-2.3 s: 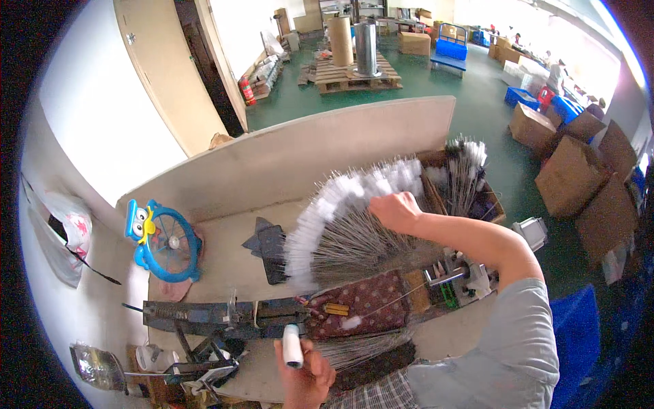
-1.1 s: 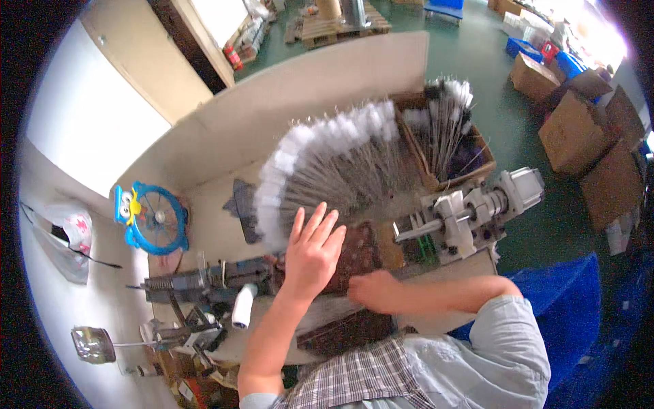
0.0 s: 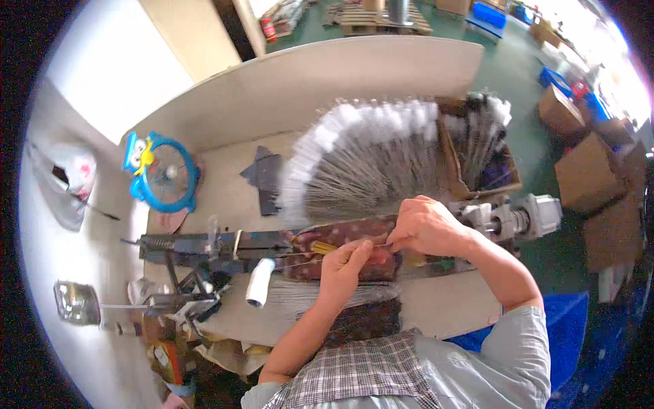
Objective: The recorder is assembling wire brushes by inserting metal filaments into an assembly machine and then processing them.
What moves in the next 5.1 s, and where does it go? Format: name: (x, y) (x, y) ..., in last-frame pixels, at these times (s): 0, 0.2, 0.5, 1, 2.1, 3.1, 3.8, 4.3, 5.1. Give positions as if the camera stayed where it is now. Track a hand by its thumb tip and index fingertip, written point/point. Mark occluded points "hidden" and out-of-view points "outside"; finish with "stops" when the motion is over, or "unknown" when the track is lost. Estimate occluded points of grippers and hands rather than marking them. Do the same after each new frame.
white clamp lever handle: (260, 282) (260, 282) (262, 286) (304, 279) stops
small yellow spreader tool: (323, 247) (323, 247) (323, 247) (323, 247) (338, 243) (320, 248) hidden hidden hidden
wire brush stem: (353, 251) (337, 253) (364, 243) (355, 243) (330, 244) (330, 244) hidden hidden hidden
tuft of white bristles: hidden hidden hidden hidden (261, 290) (292, 253) (289, 253) (286, 255) (282, 256)
left hand: (363, 244)/(373, 240) (311, 278)/(319, 271) (263, 278)/(282, 275) (309, 268)/(312, 265) (281, 296)/(287, 293) (304, 254)/(314, 256) (308, 252)/(310, 247) (306, 256)/(307, 251) (304, 254)/(310, 254)
right hand: (395, 251)/(390, 241) (336, 260)/(333, 252) (300, 250)/(301, 246) (339, 264)/(333, 260) (354, 243)/(350, 231) (318, 243)/(318, 238) (318, 259)/(308, 247) (323, 259)/(314, 246) (314, 261)/(306, 245)

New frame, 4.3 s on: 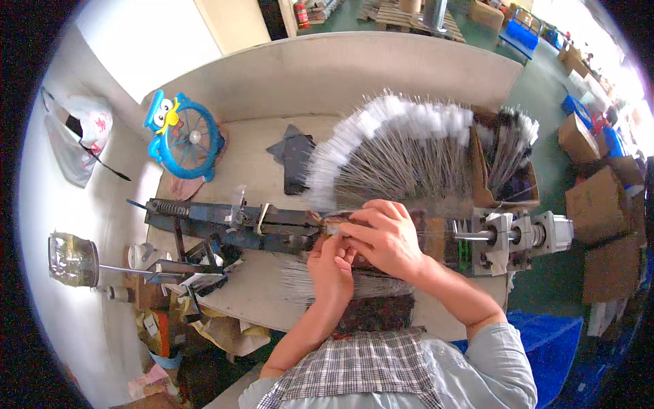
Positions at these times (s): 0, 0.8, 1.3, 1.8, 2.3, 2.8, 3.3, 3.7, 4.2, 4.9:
white clamp lever handle: (330, 261) (330, 261) (330, 261) (330, 261) (330, 261) (330, 261) (341, 263) (283, 257) stops
wire brush stem: hidden hidden hidden (372, 239) (394, 232) (394, 232) (394, 232) (394, 232) (392, 231) hidden
wire brush stem: hidden hidden hidden hidden hidden hidden hidden (380, 305) (414, 166) (400, 234)
tuft of white bristles: (333, 230) (326, 231) (332, 231) (341, 238) (356, 232) (356, 232) (356, 232) (356, 232) (361, 234) hidden
left hand: (335, 237)/(336, 233) (334, 236)/(339, 236) (341, 232)/(342, 229) (307, 237)/(337, 228) (293, 267)/(299, 256) (178, 303)/(188, 301) (349, 257)/(351, 255) (313, 294)/(335, 314) (438, 230)/(437, 222) (278, 260)/(292, 264)
right hand: (355, 243)/(349, 228) (345, 243)/(340, 226) (357, 240)/(351, 224) (382, 249)/(381, 240) (387, 296)/(385, 293) (374, 319)/(372, 314) (380, 326)/(375, 318) (439, 287)/(428, 277) (457, 211)/(452, 198) (329, 234)/(335, 230)

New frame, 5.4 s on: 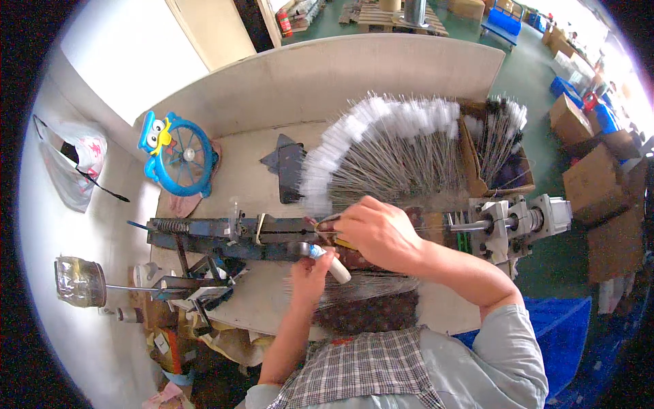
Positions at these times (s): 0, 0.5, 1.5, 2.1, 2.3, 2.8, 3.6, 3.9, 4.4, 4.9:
small yellow spreader tool: (344, 243) (344, 254) (378, 230) (362, 233) (357, 234) (345, 236) hidden hidden hidden hidden
tuft of white bristles: hidden hidden (363, 230) (331, 230) stops
left hand: (332, 254)/(333, 257) (284, 264)/(287, 265) (360, 239)/(366, 239) (329, 238)/(335, 241) (332, 241)/(340, 245) (316, 237)/(331, 231) (330, 242)/(333, 237) (334, 239)/(335, 236) (330, 243)/(329, 239) (333, 243)/(334, 231)
right hand: (349, 236)/(344, 232) (352, 264)/(349, 255) (391, 232)/(388, 222) (345, 225)/(345, 219) (344, 230)/(343, 223) (341, 239)/(338, 222) (346, 245)/(339, 230) (356, 245)/(348, 229) (343, 246)/(340, 227) (351, 245)/(346, 224)

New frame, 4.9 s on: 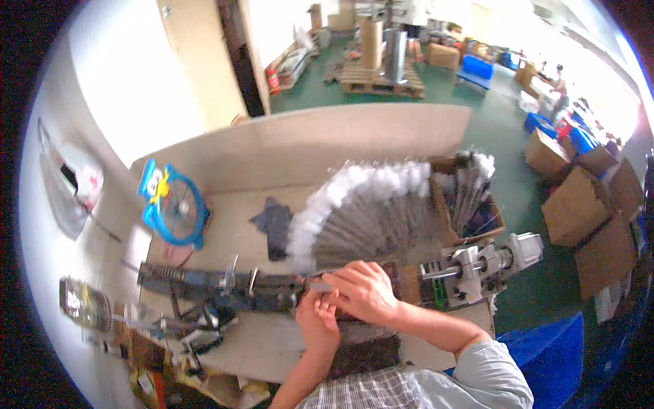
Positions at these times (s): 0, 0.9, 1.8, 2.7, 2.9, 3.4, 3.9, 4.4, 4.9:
wire brush stem: hidden hidden hidden (387, 230) (379, 256) (389, 283) (372, 283) (369, 283) (353, 287)
tuft of white bristles: (321, 286) (327, 287) (327, 287) (344, 294) (331, 282) hidden hidden hidden hidden
left hand: (319, 296)/(321, 286) (222, 345)/(227, 343) (322, 310)/(324, 308) (403, 280)/(400, 272) (377, 278)/(378, 276) (319, 321)/(330, 326) (289, 299)/(308, 308) (323, 309)/(322, 305) (239, 323)/(248, 327)
right hand: (336, 297)/(331, 279) (361, 329)/(357, 325) (394, 326)/(388, 318) (427, 260)/(421, 248) (417, 267)/(415, 264) (314, 295)/(319, 291) (316, 290)/(320, 287) (340, 310)/(332, 302) (338, 305)/(329, 298)

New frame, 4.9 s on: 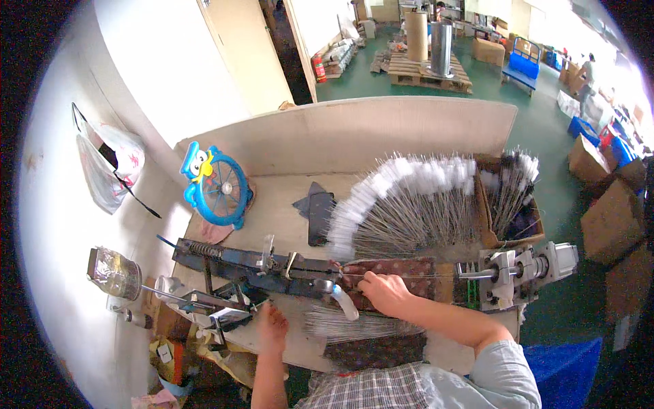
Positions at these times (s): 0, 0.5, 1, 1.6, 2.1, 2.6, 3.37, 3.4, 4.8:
small yellow spreader tool: hidden (368, 290) (390, 273) (392, 280) (367, 279) hidden hidden hidden hidden
tuft of white bristles: hidden (258, 304) (373, 273) (361, 271) (349, 274) (356, 268) (345, 274) (344, 274) (361, 273)
left hand: (270, 303)/(278, 307) (257, 307)/(261, 310) (368, 284)/(374, 284) (358, 281)/(363, 279) (351, 276)/(367, 281) (348, 279)/(355, 276) (348, 279)/(356, 276) (347, 279)/(356, 276) (326, 279)/(357, 272)
right hand: (371, 294)/(363, 286) (377, 296)/(375, 288) (402, 276)/(398, 268) (404, 283)/(402, 274) (368, 275)/(368, 270) (365, 281)/(363, 269) (362, 286)/(357, 270) (360, 286)/(355, 270) (393, 285)/(392, 278)

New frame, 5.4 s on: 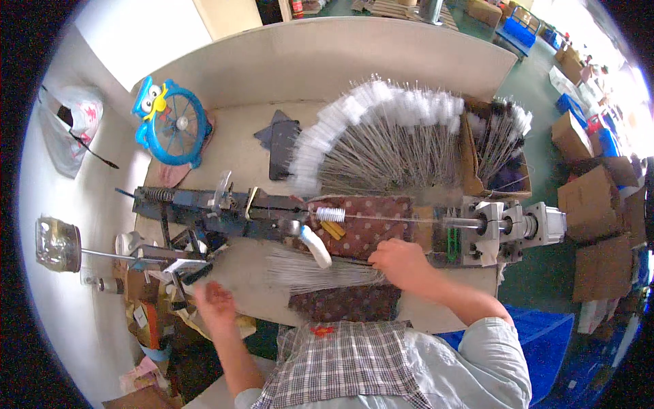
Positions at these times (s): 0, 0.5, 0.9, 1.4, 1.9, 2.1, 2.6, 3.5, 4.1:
white clamp lever handle: (316, 247) (316, 247) (319, 247) (290, 250) (290, 250) (290, 250) (243, 241) (310, 248) (314, 245)
small yellow spreader tool: (332, 229) (332, 229) (332, 229) (332, 229) (332, 229) hidden hidden hidden (343, 248)
wire brush stem: (378, 217) (378, 217) (378, 217) (378, 217) (368, 200) hidden hidden hidden hidden
wire brush stem: hidden hidden (367, 255) (379, 215) (391, 171) (387, 214) (379, 219) (373, 218) (373, 218)
left hand: (198, 286)/(209, 284) (198, 291)/(208, 287) (332, 249)/(331, 245) (308, 273)/(327, 292) (395, 202)/(395, 199) (381, 216)/(378, 204) (246, 237)/(270, 248) (306, 249)/(295, 247) (216, 259)/(219, 259)
right hand: (380, 269)/(376, 264) (383, 265)/(382, 261) (401, 261)/(397, 255) (452, 254)/(446, 239) (434, 207)/(431, 201) (415, 222)/(417, 218) (313, 218)/(317, 217) (336, 245)/(332, 233) (362, 252)/(347, 239)

